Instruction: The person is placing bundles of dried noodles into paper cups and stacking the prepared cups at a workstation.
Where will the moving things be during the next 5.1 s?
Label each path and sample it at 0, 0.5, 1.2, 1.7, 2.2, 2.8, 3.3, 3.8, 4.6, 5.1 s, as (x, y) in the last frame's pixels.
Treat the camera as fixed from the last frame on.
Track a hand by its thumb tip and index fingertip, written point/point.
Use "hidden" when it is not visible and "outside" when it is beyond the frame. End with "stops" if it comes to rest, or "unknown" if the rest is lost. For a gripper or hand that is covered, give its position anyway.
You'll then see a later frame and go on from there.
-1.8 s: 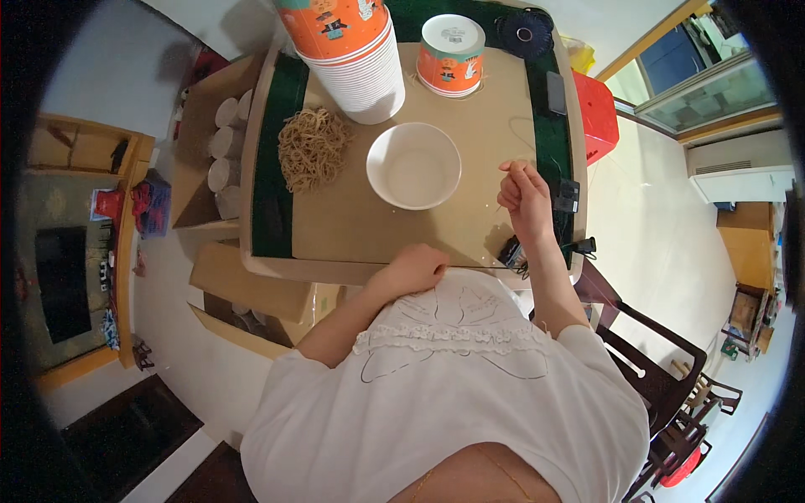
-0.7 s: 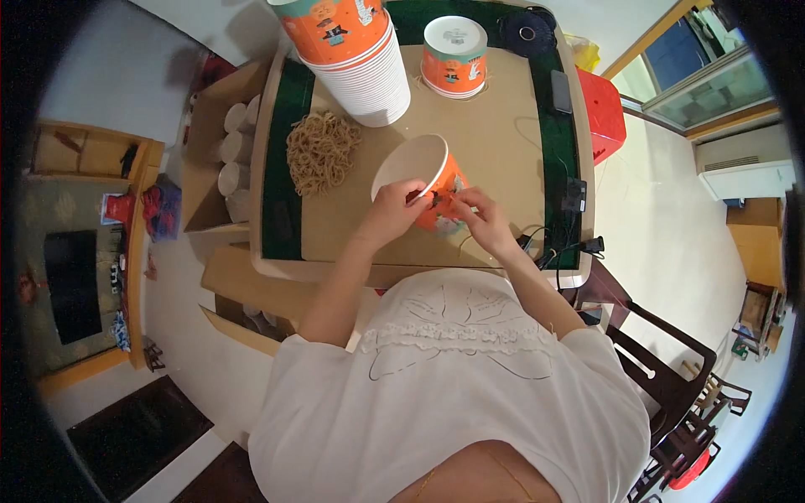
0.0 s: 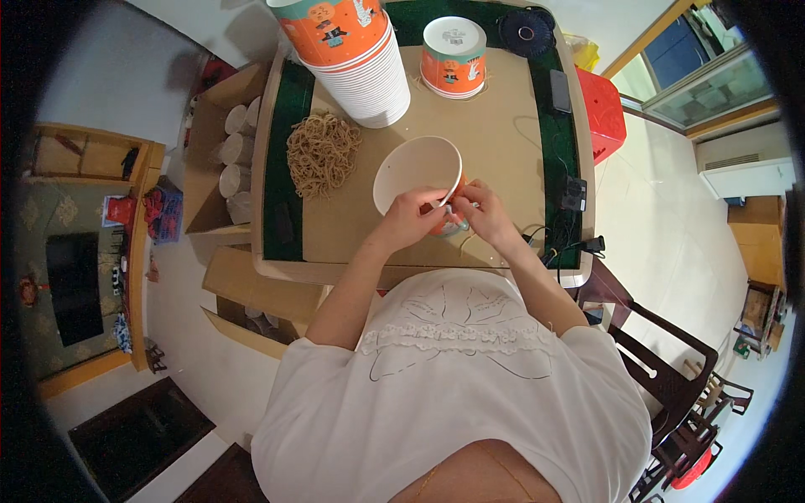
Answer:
piece of tan twine: (457, 209) (467, 227) (463, 192) (468, 190) (466, 188) (466, 190) (466, 189) (468, 189) (463, 190) (458, 190)
left hand: (443, 208)/(452, 193) (455, 196)/(458, 195) (453, 186)/(457, 187) (471, 205)/(463, 204) (470, 200)/(463, 199) (463, 181)/(465, 188) (463, 184)/(467, 189) (464, 192)/(467, 194) (458, 191)/(462, 190) (450, 181)/(451, 180)
right hand: (457, 201)/(454, 201) (467, 205)/(463, 205) (468, 192)/(469, 186) (469, 169)/(469, 171) (470, 181)/(470, 180) (474, 193)/(474, 188) (473, 193)/(471, 186) (474, 196)/(473, 189) (468, 195)/(470, 190) (465, 195)/(469, 187)

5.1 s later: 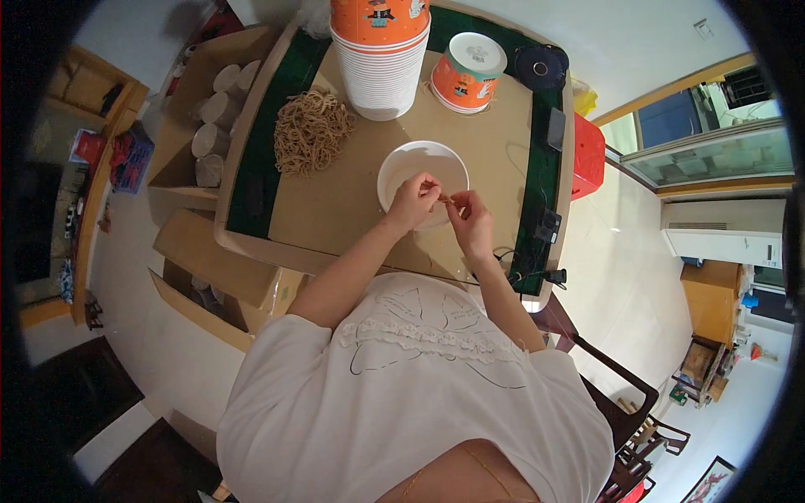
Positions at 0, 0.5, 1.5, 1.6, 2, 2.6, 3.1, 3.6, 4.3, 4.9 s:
orange printed paper cup: (423, 182) (422, 184) (417, 214) (420, 214) (419, 203) (416, 198) (414, 194) (418, 227) (457, 190) (456, 197)
piece of tan twine: (444, 199) (448, 196) (438, 199) (437, 198) (448, 199) (461, 210) (478, 230) (452, 185) (409, 178) (424, 228)
left hand: (438, 188)/(438, 188) (445, 191)/(445, 189) (431, 181)/(426, 178) (429, 179)/(425, 177) (445, 200)/(441, 196) (459, 212)/(455, 210) (474, 236)/(471, 237) (440, 160)/(442, 169) (392, 185)/(400, 188) (471, 249)/(474, 253)
right hand: (450, 204)/(455, 198) (451, 202)/(453, 201) (451, 207)/(454, 208) (452, 208)/(455, 208) (455, 204)/(456, 201) (460, 217)/(464, 210) (462, 222)/(463, 214) (457, 208)/(457, 197) (442, 196)/(434, 185) (519, 217)/(516, 211)

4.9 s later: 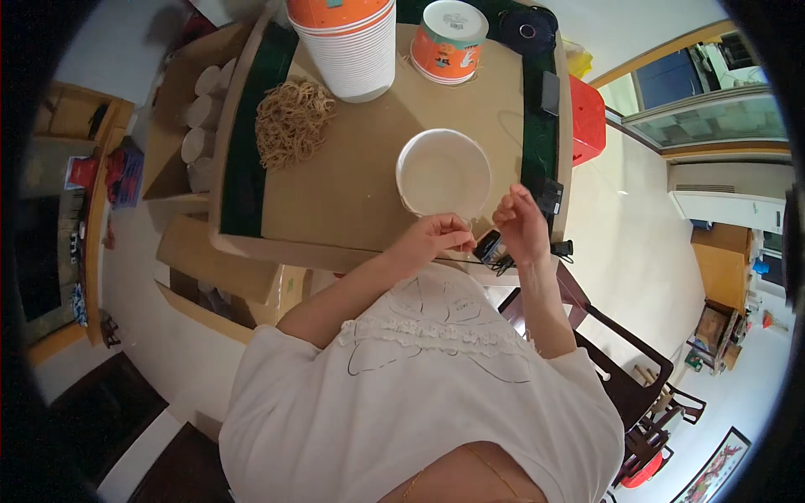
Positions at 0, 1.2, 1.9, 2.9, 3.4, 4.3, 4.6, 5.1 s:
orange printed paper cup: (444, 176) (423, 168) (430, 172) (424, 173) (426, 170) (432, 166) stops
piece of tan twine: (413, 213) (480, 182) (476, 174) (458, 166) (446, 161) (469, 171) stops
left hand: (465, 231)/(468, 234) (476, 177)/(474, 190) (465, 176)/(464, 168) (459, 171)/(455, 165) (432, 161)/(435, 155) (472, 191)/(465, 186) (464, 188)/(467, 190) (474, 188)/(468, 182)
right hand: (516, 192)/(512, 185) (490, 184)/(492, 179) (485, 176)/(487, 176) (468, 166)/(465, 161) (467, 177)/(465, 171) (472, 173)/(473, 170) stops

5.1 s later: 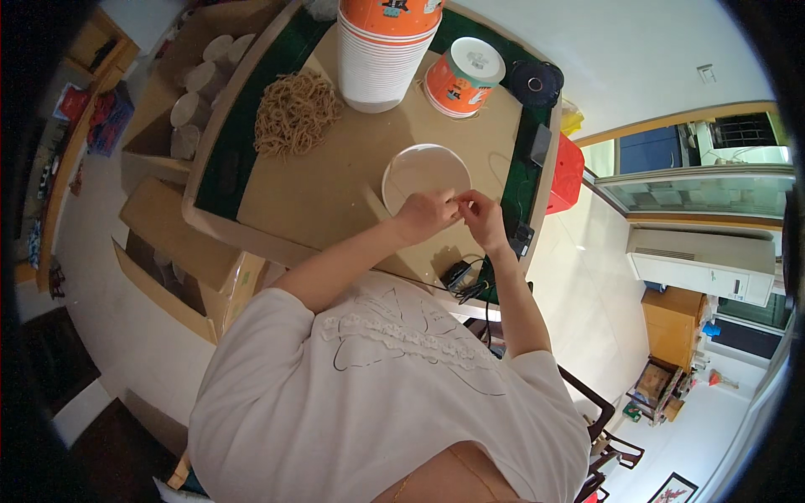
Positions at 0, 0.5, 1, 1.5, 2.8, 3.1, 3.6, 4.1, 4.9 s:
left hand: (458, 217)/(453, 210) (451, 196)/(451, 204) (451, 201)/(453, 204) (451, 201)/(453, 200) (447, 195)/(447, 194) (448, 196)/(448, 198) (443, 186)/(441, 185) (450, 193)/(450, 189) (455, 199)/(449, 194)

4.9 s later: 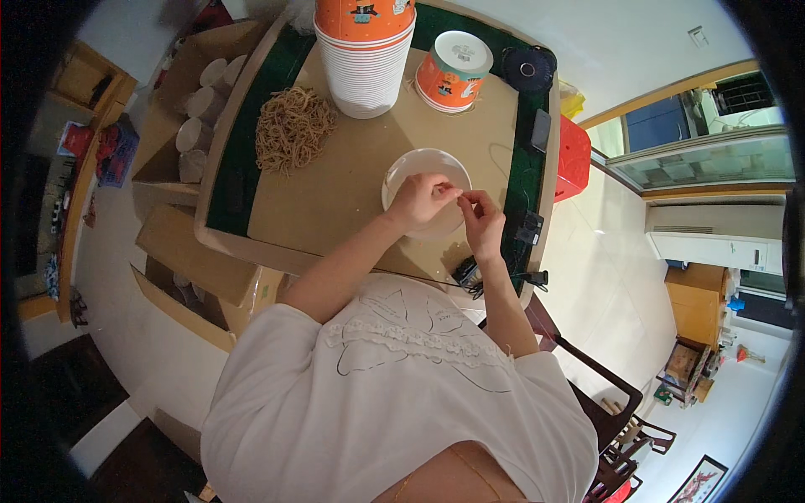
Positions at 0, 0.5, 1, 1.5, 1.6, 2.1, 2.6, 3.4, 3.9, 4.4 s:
orange printed paper cup: (426, 194) (426, 191) (414, 225) (412, 211) (416, 210) (420, 227) (438, 204) (464, 45) (455, 71) (455, 71)
piece of tan twine: (462, 192) (462, 198) (470, 212) (419, 185) (421, 181) (372, 225) hidden hidden hidden hidden
left hand: (456, 193)/(449, 189) (458, 202)/(452, 201) (456, 210)/(455, 211) (383, 168)/(379, 166) (379, 166)/(376, 167) (389, 196)/(387, 205) (408, 170)/(409, 183) (514, 74)/(505, 29) (448, 148)/(452, 136) (368, 208)/(364, 187)
right hand: (464, 200)/(465, 197) (465, 204)/(467, 200) (459, 216)/(464, 208) (451, 207)/(451, 201) (452, 203)/(453, 194) (457, 200)/(448, 210) (482, 180)/(467, 181) (487, 21)/(479, 23) (504, 36)/(499, 31) outside

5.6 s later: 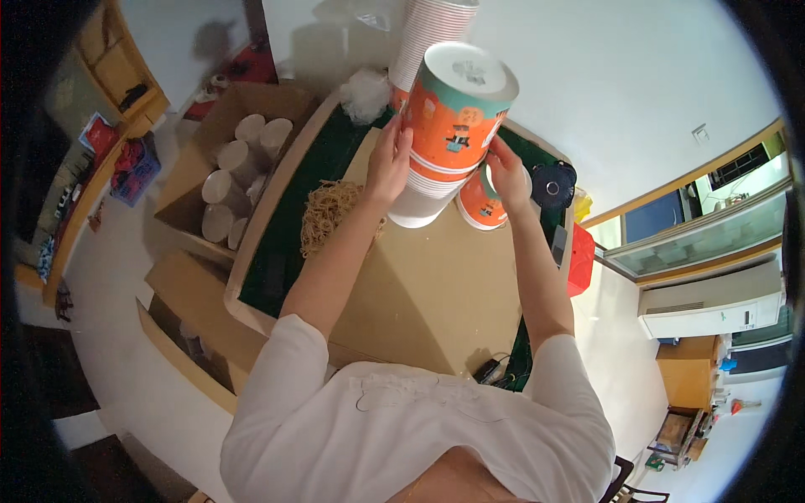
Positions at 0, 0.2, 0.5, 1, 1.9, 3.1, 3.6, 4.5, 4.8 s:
orange printed paper cup: (458, 107) (482, 77) (524, 73) (398, 304) (424, 295) (430, 286) stops
orange printed paper cup: hidden hidden (478, 125) (438, 296) (437, 334) (445, 299) (531, 260) (504, 286) (504, 286)
left hand: (407, 131)/(400, 117) (414, 112)/(404, 86) (425, 74)/(428, 44) (423, 344)/(427, 338) (409, 308)/(413, 304) (366, 255)/(367, 253) (336, 239)/(332, 239) (383, 260)/(384, 249) (407, 321)/(403, 319)
right hand: (485, 154)/(486, 131) (507, 134)/(505, 116) (568, 120)/(556, 97) (464, 296)/(473, 283) (460, 299)/(464, 295) (484, 260)/(489, 256) (568, 264)/(573, 265) (510, 296)/(527, 264) (414, 342)/(419, 318)

